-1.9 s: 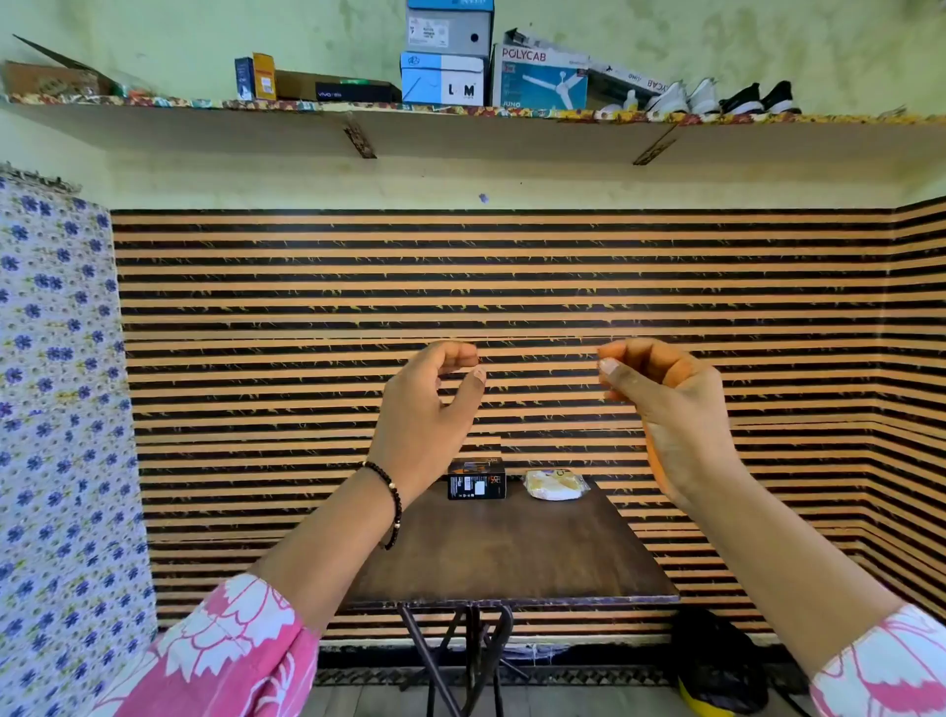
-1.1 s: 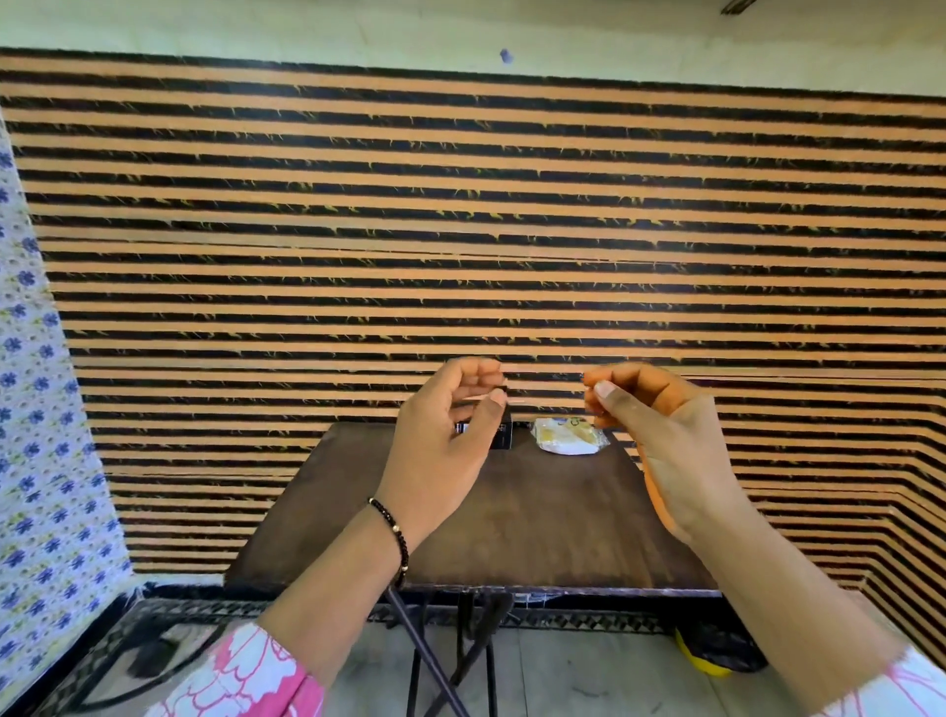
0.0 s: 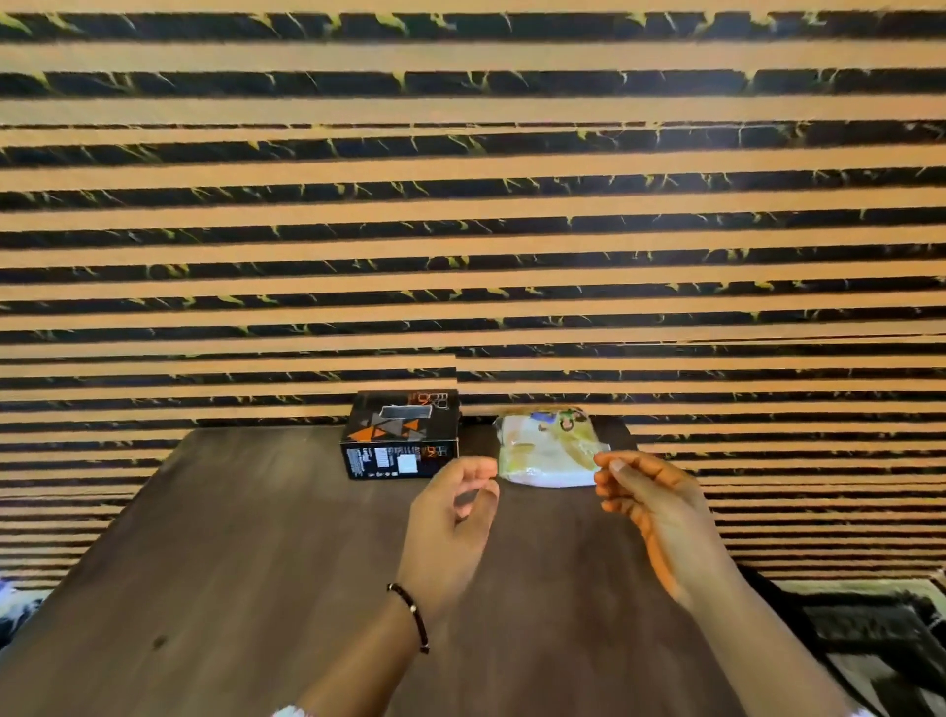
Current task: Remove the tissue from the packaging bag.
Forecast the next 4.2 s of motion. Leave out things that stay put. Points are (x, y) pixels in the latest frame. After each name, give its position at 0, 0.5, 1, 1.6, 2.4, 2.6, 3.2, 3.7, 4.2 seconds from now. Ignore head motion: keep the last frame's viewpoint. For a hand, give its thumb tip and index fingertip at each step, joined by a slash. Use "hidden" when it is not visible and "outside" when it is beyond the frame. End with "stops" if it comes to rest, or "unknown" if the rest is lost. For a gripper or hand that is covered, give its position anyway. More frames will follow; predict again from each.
clear plastic bag with yellow print: (550, 446) (550, 446) (549, 445) (536, 541) (530, 569) (533, 574) (532, 580) (554, 600) (556, 598)
stack of white tissues with orange border: (550, 451) (550, 451) (548, 449) (536, 546) (534, 594) (535, 593) (533, 589) (544, 587) (546, 587)
left hand: (495, 482)/(505, 467) (522, 468)/(507, 445) (524, 465)/(515, 449) (505, 593)/(486, 566) (525, 616)/(506, 557) (525, 618)/(507, 560) (533, 620)/(506, 556) (587, 699)/(564, 637) (567, 637)/(564, 641)
right hand: (612, 464)/(592, 460) (599, 462)/(601, 460) (577, 473)/(591, 451) (587, 601)/(597, 564) (555, 576)/(512, 567) (557, 567)/(509, 564) (576, 589)/(562, 587) outside (582, 705)/(570, 699)

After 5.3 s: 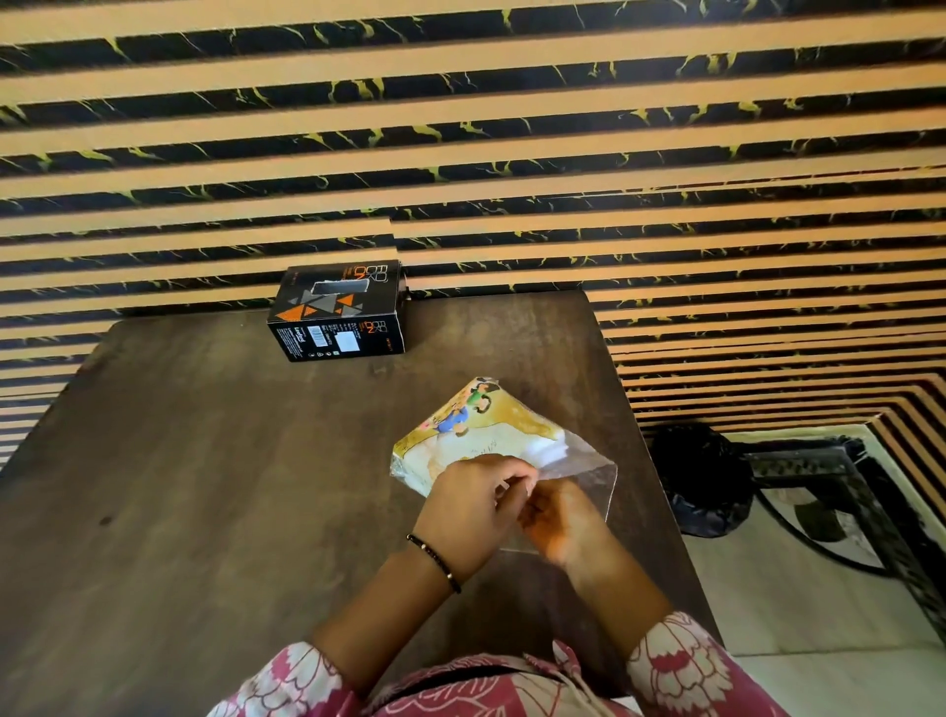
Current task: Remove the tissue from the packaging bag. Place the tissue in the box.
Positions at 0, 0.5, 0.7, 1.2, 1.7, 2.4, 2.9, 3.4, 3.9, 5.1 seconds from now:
clear plastic bag with yellow print: (495, 444) (524, 488) (517, 503) (454, 496) (450, 480) (391, 492) (397, 495) (319, 505) (171, 507) (102, 521)
stack of white tissues with orange border: (482, 446) (509, 485) (519, 489) (542, 497) (563, 474) (576, 463) (590, 466) stops
left hand: (530, 476)/(540, 477) (506, 443)/(508, 441) (435, 445)/(424, 453) (365, 456)/(355, 472) (440, 506)/(416, 462) (416, 515)/(386, 476) (383, 519)/(366, 478) (238, 579)/(236, 546) (55, 569)/(66, 558) (257, 367)/(235, 342)

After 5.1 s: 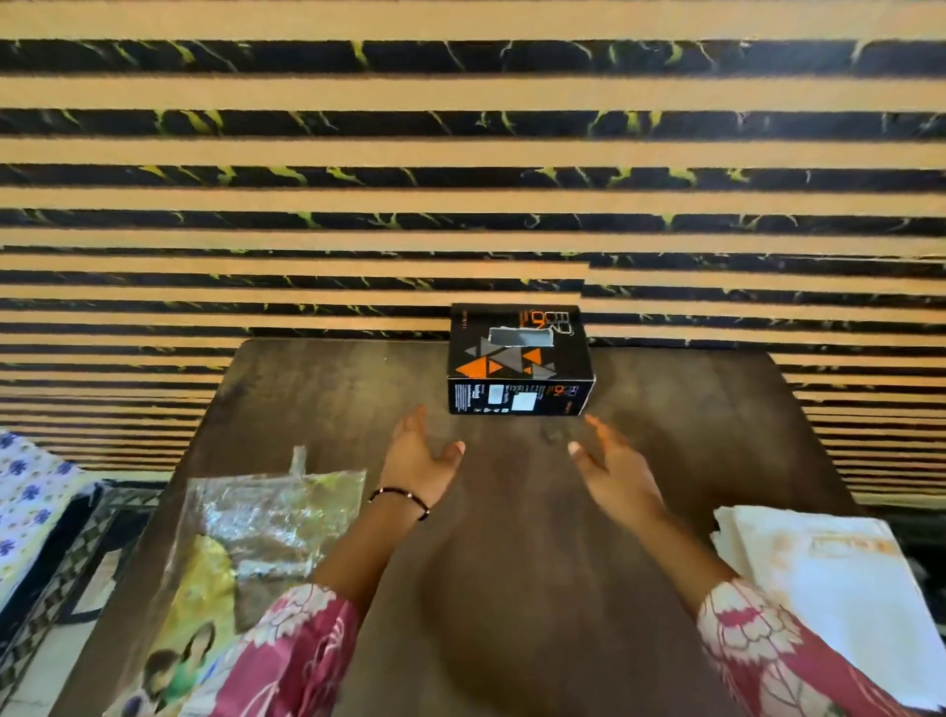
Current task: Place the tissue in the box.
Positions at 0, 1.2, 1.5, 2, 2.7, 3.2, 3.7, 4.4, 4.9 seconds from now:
black cardboard box with orange triangles: (519, 359) (524, 536) (528, 566) (507, 561) (510, 565) (512, 562) (512, 563) (516, 575) (514, 578)
left hand: (459, 443)/(424, 404) (412, 599)/(423, 574) (413, 617)/(410, 581) (568, 572)/(538, 494) (568, 572)/(545, 497) (567, 565)/(551, 497) (571, 576)/(551, 497) (569, 579)/(551, 501) (626, 664)/(585, 530)
right hand: (570, 441)/(586, 410) (620, 612)/(623, 565) (634, 637)/(634, 587) (586, 579)/(601, 526) (599, 511)/(604, 494) (677, 552)/(656, 515) (657, 636)/(682, 583) (646, 687)/(617, 681) (617, 660)/(620, 656)

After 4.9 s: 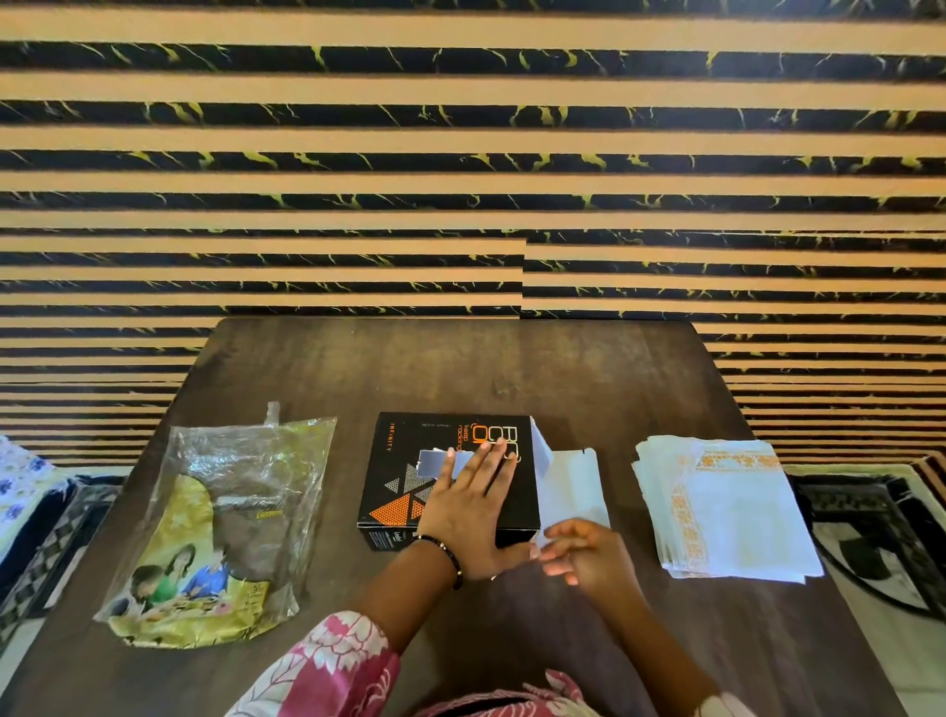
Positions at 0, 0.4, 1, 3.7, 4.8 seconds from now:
stack of white tissues with orange border: (727, 507) (727, 507) (727, 507) (655, 536) (679, 502)
black cardboard box with orange triangles: (451, 480) (452, 479) (453, 479) (476, 488) (476, 488)
left hand: (540, 539)/(513, 445) (538, 537)/(514, 447) (537, 538)/(515, 446) (615, 442)/(641, 467) (655, 552)/(641, 496)
right hand: (542, 553)/(545, 551) (550, 427)/(547, 417) (525, 423)/(511, 414) (721, 536)/(691, 525) (750, 516)/(729, 475)

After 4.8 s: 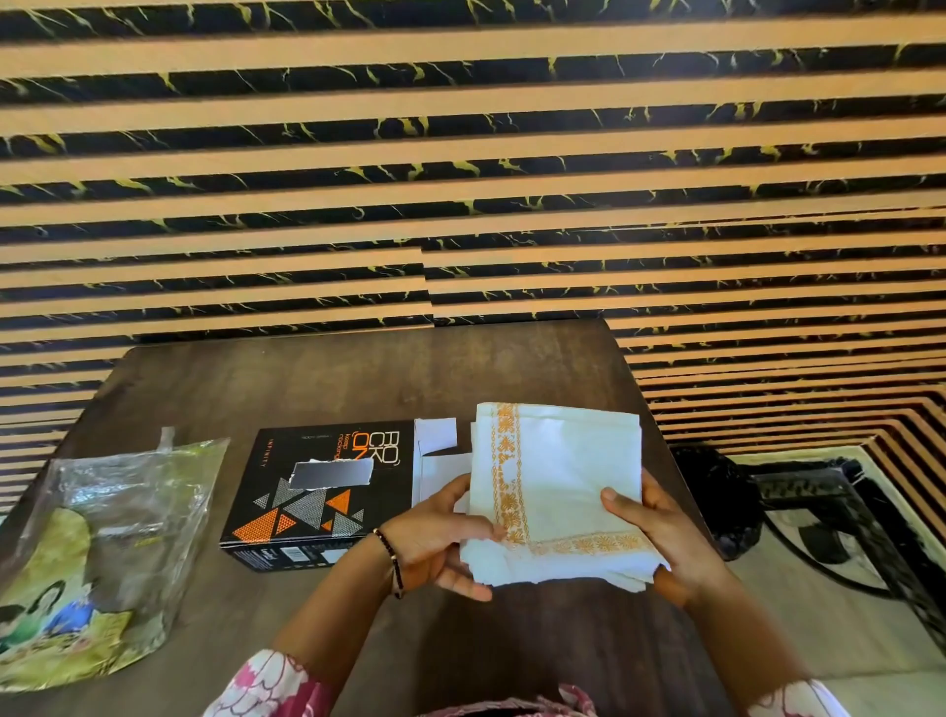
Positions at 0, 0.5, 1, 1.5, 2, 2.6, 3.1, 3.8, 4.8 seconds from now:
stack of white tissues with orange border: (562, 494) (568, 458) (517, 543) (511, 512) (512, 533) (500, 561) (489, 539) stops
black cardboard box with orange triangles: (322, 492) (324, 494) (321, 517) (317, 529) (322, 529) stops
left hand: (503, 544)/(503, 489) (441, 436)/(416, 416) (435, 569)/(416, 465) (427, 613)/(435, 487) (424, 603)/(418, 471) (437, 570)/(439, 480) (438, 567)/(456, 560) (427, 576)/(443, 505) (451, 550)/(446, 556)
right hand: (597, 499)/(588, 461) (597, 468)/(593, 455) (555, 538)/(546, 508) (556, 497)/(536, 488) (562, 528)/(549, 508) (536, 540)/(528, 509) (531, 518)/(518, 508) (525, 525)/(509, 525) (534, 524)/(512, 526)

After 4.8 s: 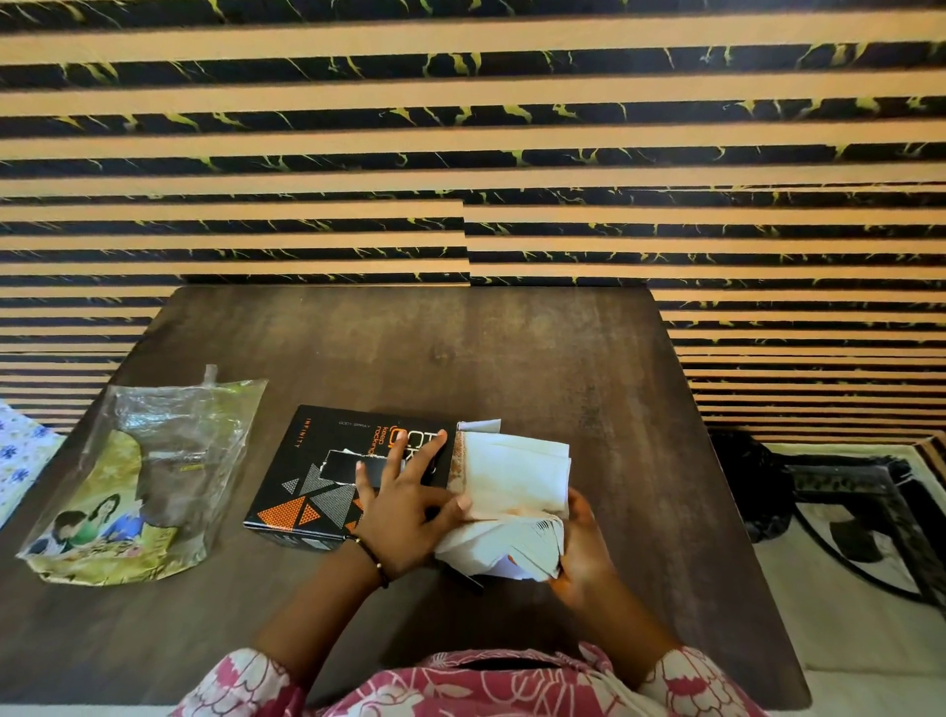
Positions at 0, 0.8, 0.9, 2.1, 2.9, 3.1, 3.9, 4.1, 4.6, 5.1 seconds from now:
stack of white tissues with orange border: (507, 503) (490, 504) (497, 504) (491, 483) (481, 501) (482, 502) hidden hidden hidden hidden
left hand: (475, 504)/(468, 510) (455, 536)/(450, 440) (457, 533)/(451, 438) (415, 471)/(393, 415) (417, 470)/(395, 413) (416, 468)/(395, 411) (410, 465)/(389, 410) (407, 463)/(386, 410) (382, 474)/(389, 424) (455, 482)/(463, 433)
right hand: (558, 489)/(535, 489) (513, 511)/(522, 465) (524, 506)/(530, 471) (467, 581)/(425, 530) (491, 519)/(513, 471) (491, 519)/(497, 490) (444, 484)/(416, 484) (472, 501)/(450, 492) (497, 474)/(496, 425) (480, 537)/(465, 477)

